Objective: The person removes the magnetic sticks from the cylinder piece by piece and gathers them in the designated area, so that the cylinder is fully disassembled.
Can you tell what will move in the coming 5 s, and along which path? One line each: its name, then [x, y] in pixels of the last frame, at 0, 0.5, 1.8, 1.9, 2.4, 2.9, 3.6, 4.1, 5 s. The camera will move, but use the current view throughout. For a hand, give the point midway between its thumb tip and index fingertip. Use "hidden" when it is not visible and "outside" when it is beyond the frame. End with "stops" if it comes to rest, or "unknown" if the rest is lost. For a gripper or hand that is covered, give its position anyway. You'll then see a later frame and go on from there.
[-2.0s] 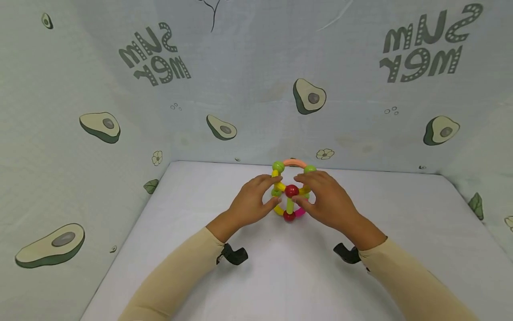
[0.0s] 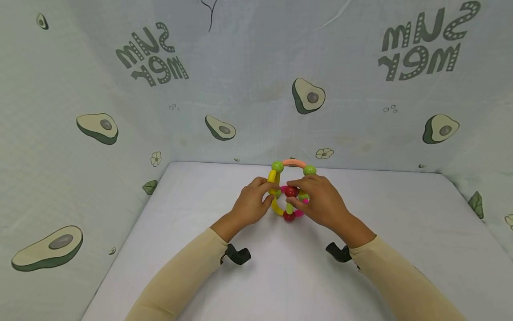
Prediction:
curved yellow magnetic stick: [272, 179] [271, 178] [269, 182] [269, 182] [269, 182] [269, 182] [270, 185] [271, 187] [275, 195]
green magnetic ball: [277, 167] [277, 167] [277, 167] [277, 167] [277, 167] [277, 166] [276, 169] [275, 171] [274, 178]
curved peach magnetic stick: [294, 161] [294, 161] [294, 161] [294, 161] [294, 161] [294, 161] [292, 163] [289, 163] [283, 165]
left hand: [286, 194] [286, 194] [276, 200] [278, 201] [283, 203] [285, 203] [285, 204] [283, 205] [280, 212]
right hand: [298, 195] [299, 193] [323, 205] [320, 208] [309, 209] [308, 209] [309, 209] [307, 211] [316, 211]

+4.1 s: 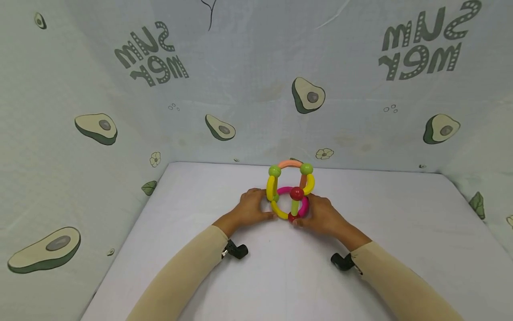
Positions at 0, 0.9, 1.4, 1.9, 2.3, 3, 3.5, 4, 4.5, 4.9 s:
curved yellow magnetic stick: [271, 187] [275, 195] [280, 199] [285, 200] [291, 202] [301, 203] [302, 203] [302, 203] [302, 207] [302, 208]
green magnetic ball: [275, 171] [274, 178] [274, 183] [275, 186] [278, 189] [285, 194] stops
curved peach magnetic stick: [289, 163] [284, 165] [280, 167] [276, 169] [274, 173] [275, 179] stops
left hand: [283, 205] [280, 212] [280, 217] [280, 222] [283, 226] [288, 232] [284, 219] [294, 200] [303, 199] [303, 199]
right hand: [308, 211] [317, 211] [320, 211] [320, 210] [321, 208] [323, 204] [327, 203] [317, 208] [313, 207] [308, 213]

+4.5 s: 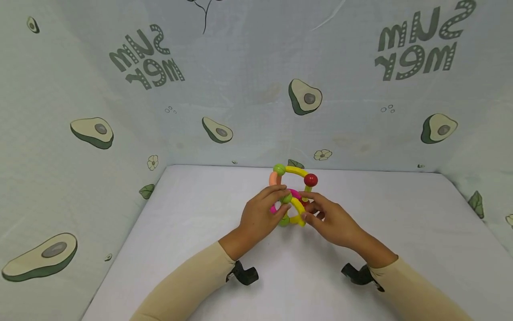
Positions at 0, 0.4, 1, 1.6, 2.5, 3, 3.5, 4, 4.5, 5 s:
curved yellow magnetic stick: [300, 209] [300, 210] [300, 211] [316, 212] [346, 219] [357, 225] [363, 228] [368, 234] [368, 229] [368, 229]
right hand: [311, 208] [306, 214] [306, 217] [322, 217] [352, 224] [362, 229] [370, 235] [374, 241] [374, 239] [344, 223]

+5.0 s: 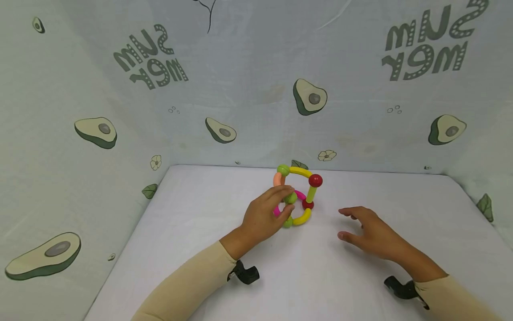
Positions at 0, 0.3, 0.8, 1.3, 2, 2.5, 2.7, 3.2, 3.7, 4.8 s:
green magnetic ball: [290, 198] [290, 198] [290, 198] [288, 198] [295, 203] [300, 202] stops
curved peach magnetic stick: [277, 180] [277, 180] [277, 180] [276, 183] [279, 191] stops
left hand: [303, 201] [297, 196] [283, 202] [287, 214] [289, 219] [291, 221] [285, 212] [297, 199] [300, 198] [298, 193]
right hand: [349, 226] [327, 228] [316, 231] [317, 230] [318, 225] [318, 219] [320, 217] [314, 203] [308, 206] [307, 202]

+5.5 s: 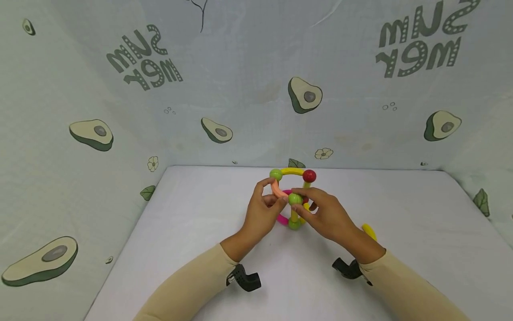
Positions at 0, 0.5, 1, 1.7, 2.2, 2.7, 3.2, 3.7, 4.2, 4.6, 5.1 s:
green magnetic ball: [295, 199] [294, 199] [294, 198] [295, 197] [295, 198] [296, 198] [297, 199] [297, 199] [298, 199] [298, 198] [306, 190]
left hand: [292, 189] [290, 188] [290, 188] [285, 191] [279, 193] [276, 196] [298, 212] [308, 215] stops
right hand: [302, 202] [302, 202] [302, 202] [303, 201] [303, 201] [304, 202] [305, 202] [306, 201] [307, 202] [308, 200] [315, 194]

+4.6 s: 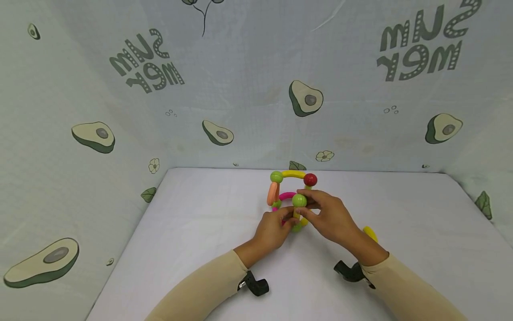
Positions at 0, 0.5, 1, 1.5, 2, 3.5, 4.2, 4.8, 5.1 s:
green magnetic ball: [299, 201] [307, 193] [330, 181] [335, 176] [334, 178] stops
right hand: [309, 203] [316, 197] [341, 182] [347, 177] [346, 178] [349, 180] [338, 196] [310, 211] [307, 212]

